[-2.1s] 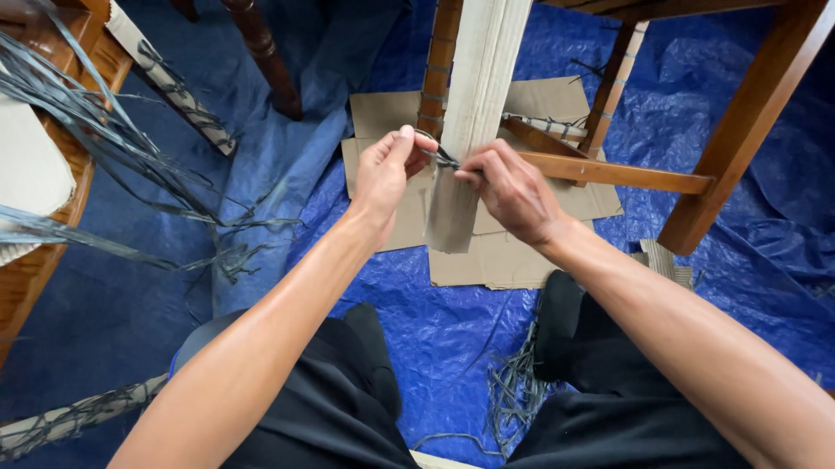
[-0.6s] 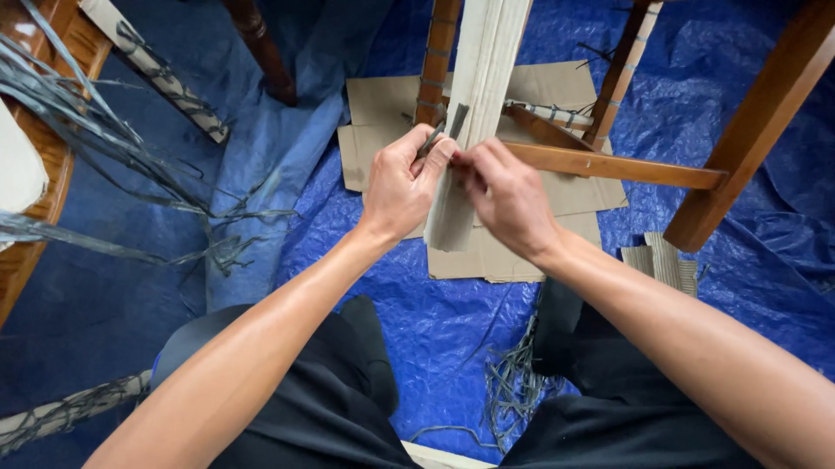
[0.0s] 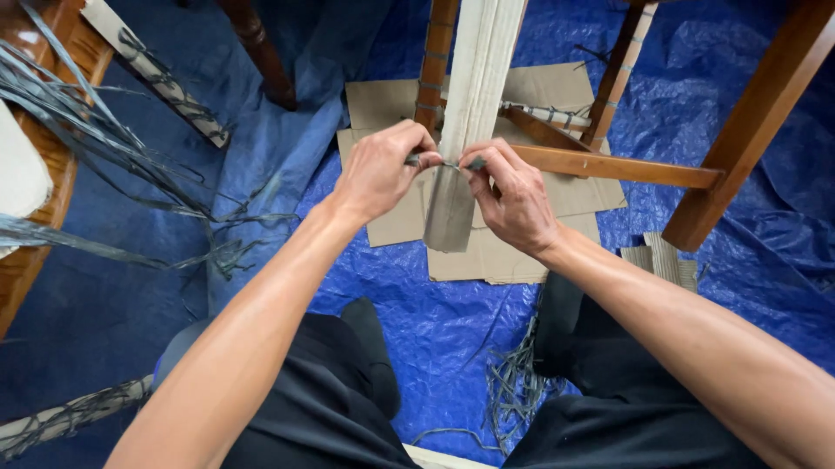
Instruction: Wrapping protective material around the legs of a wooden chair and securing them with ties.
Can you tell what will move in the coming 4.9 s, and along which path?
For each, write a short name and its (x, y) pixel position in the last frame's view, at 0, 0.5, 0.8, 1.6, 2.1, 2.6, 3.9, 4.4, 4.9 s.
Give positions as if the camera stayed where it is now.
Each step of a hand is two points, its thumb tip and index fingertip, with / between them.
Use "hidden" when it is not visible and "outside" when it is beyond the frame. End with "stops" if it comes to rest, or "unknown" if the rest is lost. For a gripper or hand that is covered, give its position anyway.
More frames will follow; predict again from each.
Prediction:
grey plastic tie strip: (449, 163) (443, 162) (441, 163) (451, 151) (453, 147) (448, 157) (445, 156) (444, 149) (444, 149)
left hand: (437, 159)/(425, 151) (433, 195)/(424, 188) (443, 173)/(427, 171) (439, 161)/(436, 146) (441, 164)/(440, 153) (441, 156)/(435, 149) (438, 158)/(433, 148) (435, 146)/(433, 134) (444, 161)/(438, 157)
right hand: (468, 170)/(466, 163) (454, 165)/(455, 162) (448, 167)/(445, 158) (451, 154)/(450, 155) (449, 146)/(455, 140) (454, 168)/(456, 156) (452, 159)/(456, 134) (448, 159)/(456, 132) (452, 155)/(463, 140)

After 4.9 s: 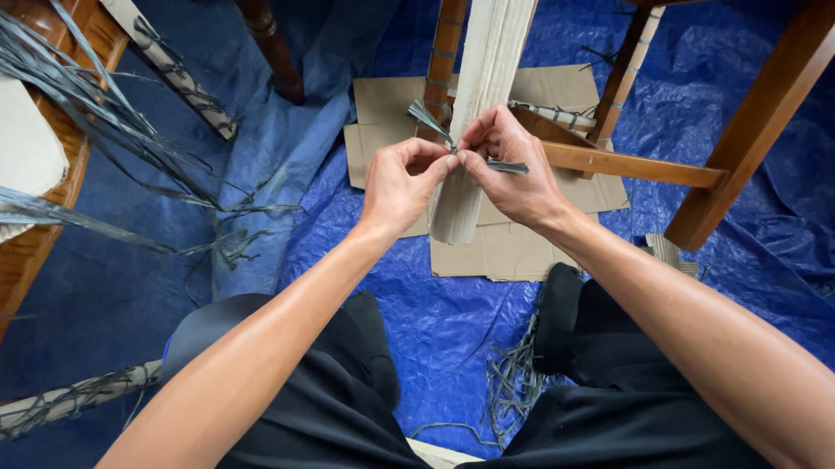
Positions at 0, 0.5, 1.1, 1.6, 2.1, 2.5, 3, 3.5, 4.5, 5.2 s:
grey plastic tie strip: (453, 149) (449, 139) (459, 155) (458, 155) (459, 153) (457, 154) (462, 174) stops
grey plastic tie strip: hidden hidden hidden hidden hidden hidden hidden hidden (637, 374) (649, 400)
left hand: (453, 160)/(447, 156) (450, 159)/(445, 154) (446, 172)/(432, 172) (441, 162)/(429, 161) (436, 171)/(433, 162) (424, 161)/(427, 157) (404, 197)/(411, 192) (489, 447)/(485, 431) (481, 448)/(484, 427) (475, 428)/(473, 414)
right hand: (461, 155)/(473, 139) (451, 144)/(453, 137) (470, 125)/(484, 129) (475, 123)/(486, 127) (477, 124)/(491, 128) (526, 114)/(531, 117) (823, 187)/(784, 198) outside (583, 390)/(581, 384) (659, 401)/(649, 401)

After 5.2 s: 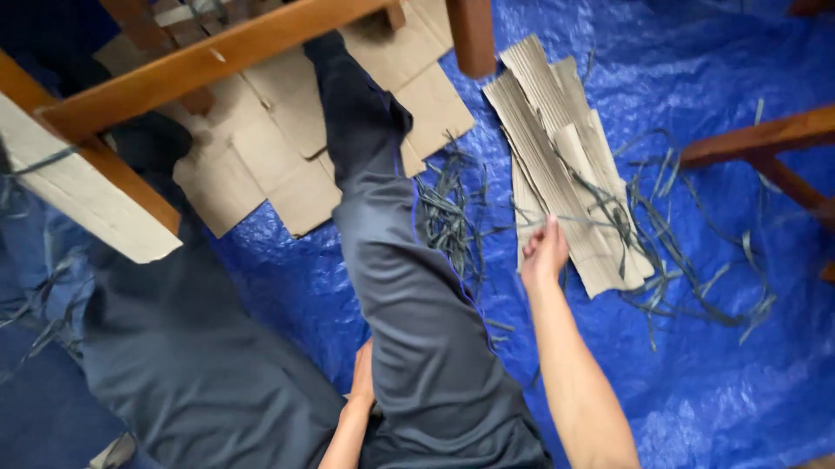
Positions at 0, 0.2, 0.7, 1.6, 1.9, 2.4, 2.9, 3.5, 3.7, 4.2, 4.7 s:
grey plastic tie strip: (548, 220) (522, 218) (319, 279) (260, 153) (104, 131) (114, 165) (139, 169) (78, 194) (109, 186) (136, 187) (143, 174)
left hand: (392, 347)/(390, 334) (394, 346)/(393, 332) (308, 324)/(335, 310) (124, 203)/(158, 193) (85, 144)/(113, 129) (31, 194)/(40, 179) (22, 228)/outside (24, 227)/outside outside (47, 204)/(36, 209) (64, 196)/(87, 188)
right hand: (547, 219)/(540, 224) (536, 213)/(525, 213) (326, 374)/(338, 372) (242, 157)/(233, 155) (172, 153)/(154, 142) (142, 141)/(142, 134) (114, 173)/(101, 165) (51, 213)/outside (60, 207)/(38, 198) (85, 207)/(19, 202) (63, 209)/(29, 205)

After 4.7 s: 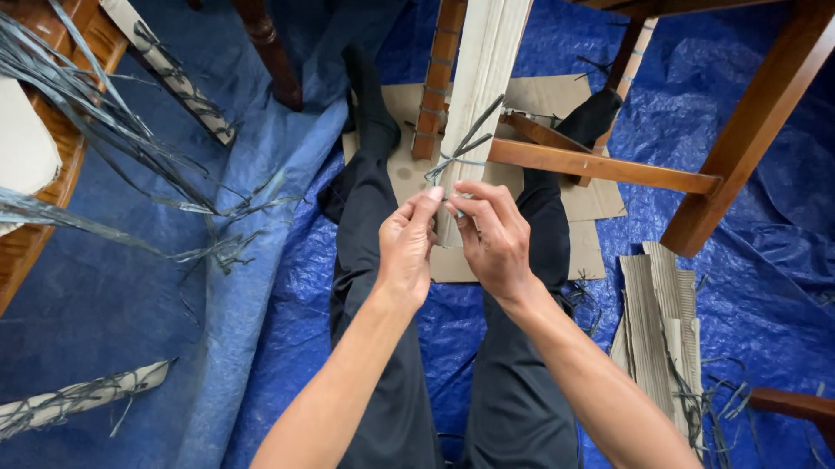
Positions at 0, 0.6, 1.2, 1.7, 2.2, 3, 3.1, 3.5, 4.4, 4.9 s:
left hand: (432, 194)/(440, 196) (396, 172)/(401, 179) (448, 197)/(442, 188) (406, 167)/(416, 164) (423, 219)/(415, 212) (429, 199)/(435, 178) (434, 200)/(438, 180) (442, 194)/(433, 186) (431, 198)/(420, 192) (439, 197)/(432, 193)
right hand: (454, 208)/(456, 200) (484, 203)/(487, 207) (459, 196)/(457, 187) (458, 196)/(460, 189) (445, 186)/(444, 177) (447, 187)/(446, 181) (449, 185)/(452, 181) (450, 183)/(457, 176) (454, 199)/(455, 191) (452, 196)/(450, 191)

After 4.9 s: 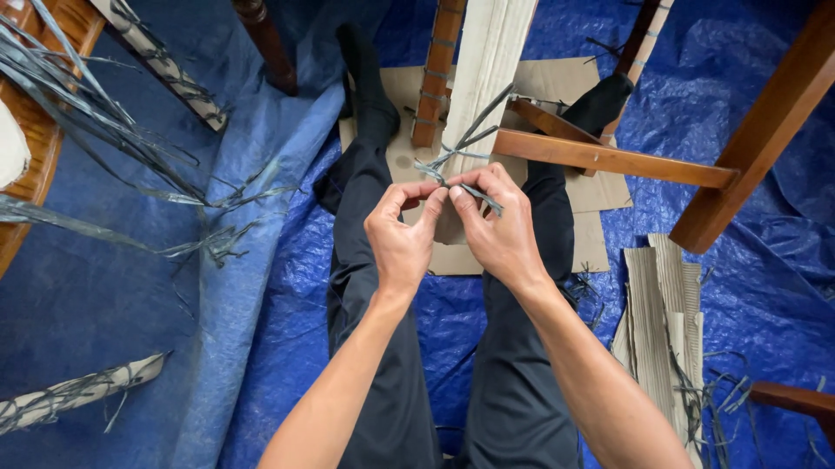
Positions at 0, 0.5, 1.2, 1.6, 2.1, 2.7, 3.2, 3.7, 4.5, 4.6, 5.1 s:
grey plastic tie strip: hidden hidden hidden hidden hidden hidden (591, 336) (585, 337) (471, 210) (466, 207) (407, 179)
left hand: (441, 191)/(433, 185) (444, 189)/(432, 184) (426, 195)/(422, 189) (422, 189)/(415, 190) (420, 188)/(413, 187) (377, 272)/(366, 262) (383, 261)/(374, 257) (382, 264)/(375, 255) (397, 226)/(406, 222) (406, 209)/(425, 211) (398, 173)/(411, 174)
right hand: (455, 190)/(453, 184) (449, 178)/(459, 177) (472, 172)/(478, 176) (475, 171)/(478, 177) (485, 173)/(480, 182) (563, 304)/(569, 295) (603, 336)/(607, 340) (605, 339)/(600, 338) (506, 232)/(501, 228) (487, 214)/(481, 212) (480, 199)/(474, 193)

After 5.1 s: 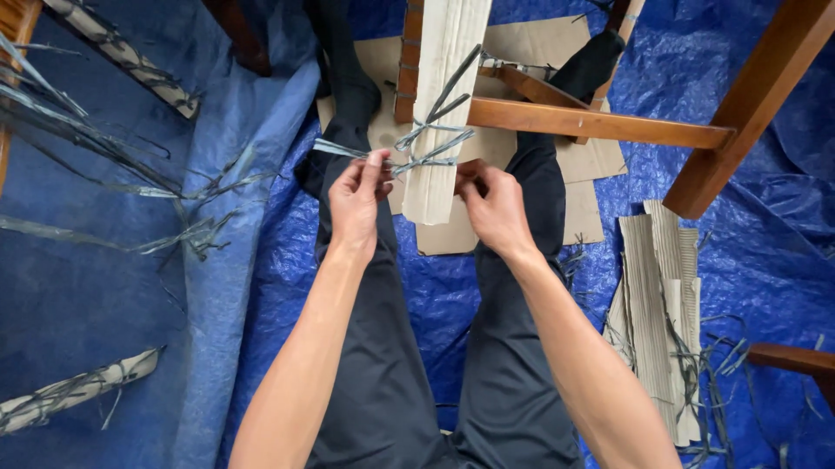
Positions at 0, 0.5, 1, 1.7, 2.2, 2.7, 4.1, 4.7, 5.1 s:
grey plastic tie strip: (385, 163) (435, 193) (434, 194) (443, 194) (439, 192) (454, 195) (412, 220) stops
left hand: (375, 157)/(390, 157) (381, 200)/(382, 192) (374, 206)/(370, 201) (382, 187)/(386, 195) (342, 169)/(352, 184) (388, 196)/(381, 194) (427, 222)/(417, 221) (395, 199)/(404, 192) (401, 192)/(405, 204)
right hand: (462, 179)/(456, 172) (472, 214)/(456, 194) (454, 204)/(451, 193) (460, 199)/(457, 193) (470, 198)/(461, 192) (469, 197)/(461, 191) (424, 205)/(420, 191) (427, 211)/(412, 202) (418, 212)/(414, 199)

